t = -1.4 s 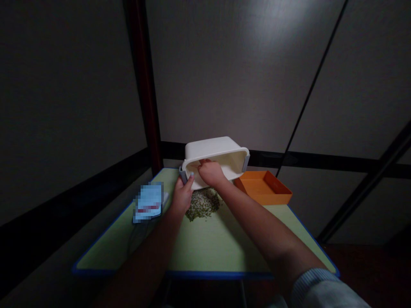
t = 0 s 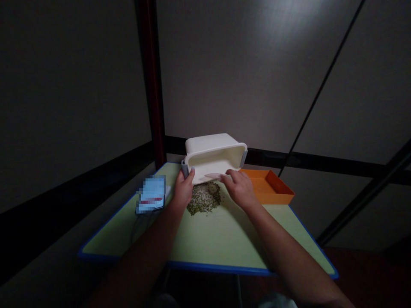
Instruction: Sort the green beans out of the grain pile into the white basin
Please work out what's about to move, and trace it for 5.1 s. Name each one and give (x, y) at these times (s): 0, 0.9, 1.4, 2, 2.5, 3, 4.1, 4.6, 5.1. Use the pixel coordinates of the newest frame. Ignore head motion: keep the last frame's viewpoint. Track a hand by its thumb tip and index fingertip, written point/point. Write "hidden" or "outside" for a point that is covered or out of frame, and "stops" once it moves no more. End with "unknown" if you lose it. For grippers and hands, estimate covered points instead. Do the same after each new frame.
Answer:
white plastic basin with gray handles: (215, 157) (215, 163) (219, 162) (228, 146) (210, 141) hidden (249, 237) outside outside
translucent pink protractor: (215, 176) (251, 167) (258, 165) (263, 163) (261, 162) (259, 164) outside outside outside
left hand: (195, 168)/(191, 161) (197, 170)/(192, 162) (204, 171)/(196, 161) (209, 143)/(201, 133) (187, 131)/(186, 128) unknown
right hand: (224, 181)/(222, 177) (259, 171)/(255, 174) (262, 168)/(262, 170) (264, 166)/(265, 165) (265, 167)/(263, 163) (264, 167)/(260, 165) outside outside outside

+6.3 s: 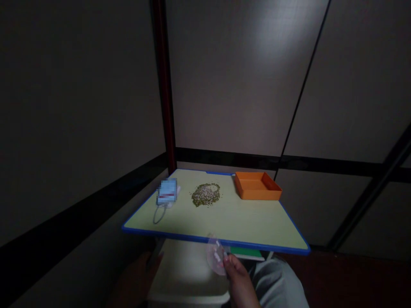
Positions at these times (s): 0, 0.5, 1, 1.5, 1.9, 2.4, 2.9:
white plastic basin with gray handles: (189, 272) (198, 274) stops
translucent pink protractor: (216, 255) (219, 258) (218, 261) (262, 246) (257, 242) (261, 229) (260, 229)
left hand: (159, 253)/(157, 262) (183, 243)/(176, 226) (186, 259)/(183, 233) (184, 264)/(181, 236) (183, 261)/(180, 236) (183, 259)/(181, 232) (182, 258)/(182, 232)
right hand: (226, 257)/(222, 266) (228, 259)/(225, 271) (229, 262)/(226, 274) (267, 248)/(262, 248) (266, 248)/(261, 241) (267, 253)/(267, 232) (269, 251)/(267, 231)

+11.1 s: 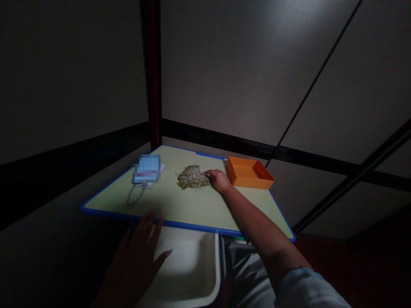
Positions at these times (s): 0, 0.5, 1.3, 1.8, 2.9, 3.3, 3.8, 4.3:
translucent pink protractor: (207, 175) (202, 182) (194, 197) (211, 183) (221, 185) (220, 185) (218, 187) (215, 189)
pile of mixed grains and green beans: (194, 177) (193, 180) (190, 187) stops
right hand: (209, 176)/(204, 173) (207, 183)/(202, 178) (198, 200)/(190, 192) (217, 184)/(211, 177) (225, 184)/(221, 181) (224, 184)/(221, 181) (223, 186)/(218, 183) (220, 188)/(215, 185)

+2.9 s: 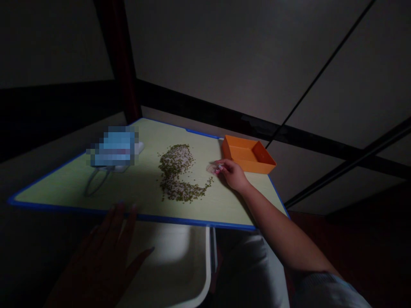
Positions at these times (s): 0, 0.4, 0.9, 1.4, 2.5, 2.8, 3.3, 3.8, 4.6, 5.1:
translucent pink protractor: (214, 169) (213, 169) (211, 171) (207, 174) (202, 180) (202, 181) (203, 179) (217, 177) (218, 185) (217, 184)
left hand: (149, 250)/(135, 213) (148, 248)/(135, 212) (148, 249)/(135, 213) (149, 250)/(135, 212) (149, 249)/(136, 212) (149, 248)/(136, 211) (154, 248)/(140, 210) (175, 244)/(164, 208) (178, 242)/(174, 208) (169, 248)/(177, 214)
right hand: (219, 168)/(214, 164) (218, 168)/(214, 165) (216, 170)/(211, 167) (213, 173)/(207, 169) (208, 179)/(201, 175) (207, 181)/(200, 177) (208, 178)/(202, 175) (222, 176)/(214, 175) (221, 182)/(214, 181) (220, 181)/(213, 180)

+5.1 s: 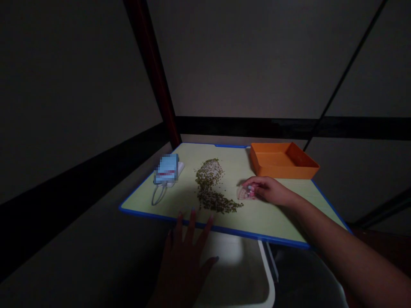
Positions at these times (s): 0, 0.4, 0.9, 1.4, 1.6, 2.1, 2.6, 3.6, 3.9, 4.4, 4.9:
translucent pink protractor: (247, 192) (247, 191) (249, 193) (251, 196) (252, 197) (253, 199) (253, 201) (255, 207) (256, 209) (255, 212) (253, 215)
left hand: (210, 251)/(212, 220) (212, 248)/(211, 218) (212, 248)/(212, 219) (216, 251)/(199, 214) stops
right hand: (249, 189)/(243, 188) (250, 189)/(244, 188) (254, 191)/(245, 189) (256, 194)/(248, 191) (257, 195)/(248, 193) (258, 197)/(248, 196) (258, 198)/(247, 197) (256, 205)/(251, 201) (256, 207)/(258, 205) (256, 210)/(260, 208) (253, 212)/(258, 210)

